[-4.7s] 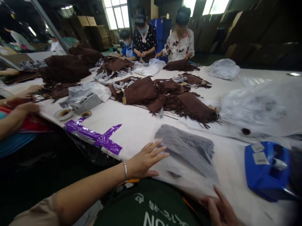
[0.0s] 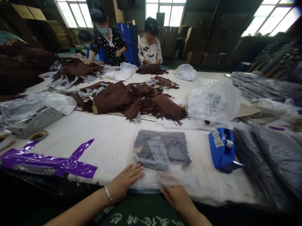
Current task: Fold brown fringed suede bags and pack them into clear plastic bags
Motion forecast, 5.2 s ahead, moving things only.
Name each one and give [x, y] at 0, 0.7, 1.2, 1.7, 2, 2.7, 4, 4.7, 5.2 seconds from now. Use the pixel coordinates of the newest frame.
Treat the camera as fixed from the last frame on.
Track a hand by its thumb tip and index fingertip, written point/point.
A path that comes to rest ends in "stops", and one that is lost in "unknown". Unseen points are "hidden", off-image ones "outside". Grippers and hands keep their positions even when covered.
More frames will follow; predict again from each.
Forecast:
fringed bag packed in translucent plastic: [163, 156] [164, 153] [163, 151] [164, 152] [165, 154] [165, 163] [159, 160] [164, 163] [166, 163]
piece of clear tape: hidden hidden hidden hidden hidden hidden [240, 163] [240, 167] [159, 149]
left hand: [126, 184]/[145, 175] [123, 185]/[145, 176] [145, 173]/[152, 166] [131, 181]/[146, 173] [113, 189]/[136, 175] [130, 163]/[131, 166] [158, 159]/[154, 159] stops
right hand: [166, 190]/[161, 179] [194, 186]/[187, 171] [198, 185]/[186, 173] [209, 193]/[190, 175] [200, 188]/[187, 176] [194, 178]/[191, 178] [247, 164]/[240, 163] [242, 173]/[259, 171] [170, 162]/[162, 147]

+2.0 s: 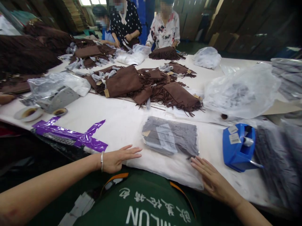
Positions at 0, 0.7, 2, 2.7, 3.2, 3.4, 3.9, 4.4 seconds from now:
fringed bag packed in translucent plastic: [170, 143] [170, 151] [164, 148] [168, 151] [170, 152] [172, 151] [174, 152] [172, 150]
piece of clear tape: hidden hidden [256, 162] [254, 166] [166, 137] [167, 138] [173, 140] [178, 142]
left hand: [120, 164]/[141, 156] [136, 145]/[137, 149] [164, 146]/[159, 146] [163, 147]/[159, 146] [163, 147]/[158, 145] [163, 148]/[158, 146] [163, 148]/[158, 146] [161, 146]/[159, 145]
right hand: [203, 179]/[192, 166] [198, 169]/[194, 168] [265, 165]/[254, 162] [256, 172]/[278, 173] [175, 150]/[169, 135] [177, 143]/[175, 128] [176, 152]/[180, 152] [186, 143]/[182, 138]

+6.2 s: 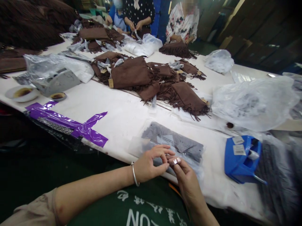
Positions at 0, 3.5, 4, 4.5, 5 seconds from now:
fringed bag packed in translucent plastic: [172, 149] hidden hidden hidden outside
brown fringed suede bag: [129, 73] [131, 75] [135, 75] [167, 98] [167, 141]
left hand: [169, 167]/[167, 168] [125, 75]/[126, 70] [127, 71]/[127, 68] [152, 105]/[157, 100] [160, 155]/[164, 152]

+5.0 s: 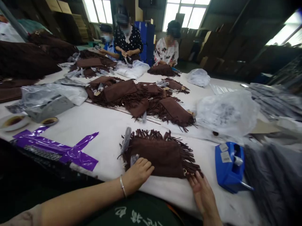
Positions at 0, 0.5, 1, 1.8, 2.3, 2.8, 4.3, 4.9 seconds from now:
brown fringed suede bag: [158, 156] [158, 158] [158, 159] [152, 160] [155, 163] [157, 161] [154, 161] [158, 159]
left hand: [151, 173]/[155, 169] [127, 170]/[128, 157] [117, 152]/[117, 146] [85, 179]/[92, 179] [111, 174]/[117, 175] [130, 165]/[132, 161] [108, 168]/[111, 163] [137, 179]/[141, 183]
right hand: [198, 173]/[196, 165] [186, 173]/[190, 160] [147, 180]/[146, 164] [143, 182]/[136, 173] [133, 167]/[131, 162] [145, 152]/[142, 152] [131, 181]/[126, 166] [138, 169]/[133, 167]

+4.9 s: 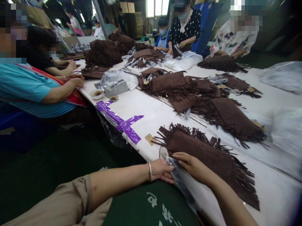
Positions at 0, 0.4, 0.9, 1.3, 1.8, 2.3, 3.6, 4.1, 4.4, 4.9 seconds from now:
brown fringed suede bag: [205, 160] [202, 161] [202, 158] [206, 163] [196, 145] [202, 152] [208, 169] [201, 166] [200, 167] [203, 158]
left hand: [177, 168]/[178, 173] [164, 156]/[167, 167] [166, 136]/[176, 141] [178, 148]/[175, 132] [179, 155]/[180, 139] [175, 156]/[182, 142] [217, 203]/[231, 205] [197, 152]/[200, 155] [170, 128]/[170, 135] [197, 127]/[196, 138]
right hand: [178, 160]/[172, 155] [175, 169]/[170, 155] [183, 171]/[171, 155] [179, 173]/[167, 159] unknown

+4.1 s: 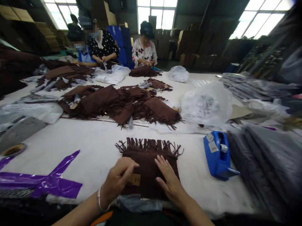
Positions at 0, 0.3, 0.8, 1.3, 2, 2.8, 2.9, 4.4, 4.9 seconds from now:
brown fringed suede bag: [149, 173] [148, 176] [149, 162] [147, 167] [150, 176] [144, 172] [147, 171] [159, 156] [159, 156]
empty clear plastic bag: hidden hidden hidden hidden hidden hidden hidden [177, 132] [184, 126]
left hand: [133, 169]/[137, 169] [108, 155]/[116, 160] [138, 136]/[141, 146] [141, 175]/[151, 156] [131, 148]/[136, 144] [157, 167]/[163, 163] [157, 163]/[162, 161] [168, 132]/[165, 132] [178, 120]/[178, 123]
right hand: [159, 179]/[159, 161] [199, 164]/[187, 166] [163, 136]/[155, 146] [158, 176]/[150, 163] [179, 159]/[178, 151] [172, 184]/[165, 175] [183, 173]/[177, 163] [187, 131]/[184, 130] [184, 133]/[185, 130]

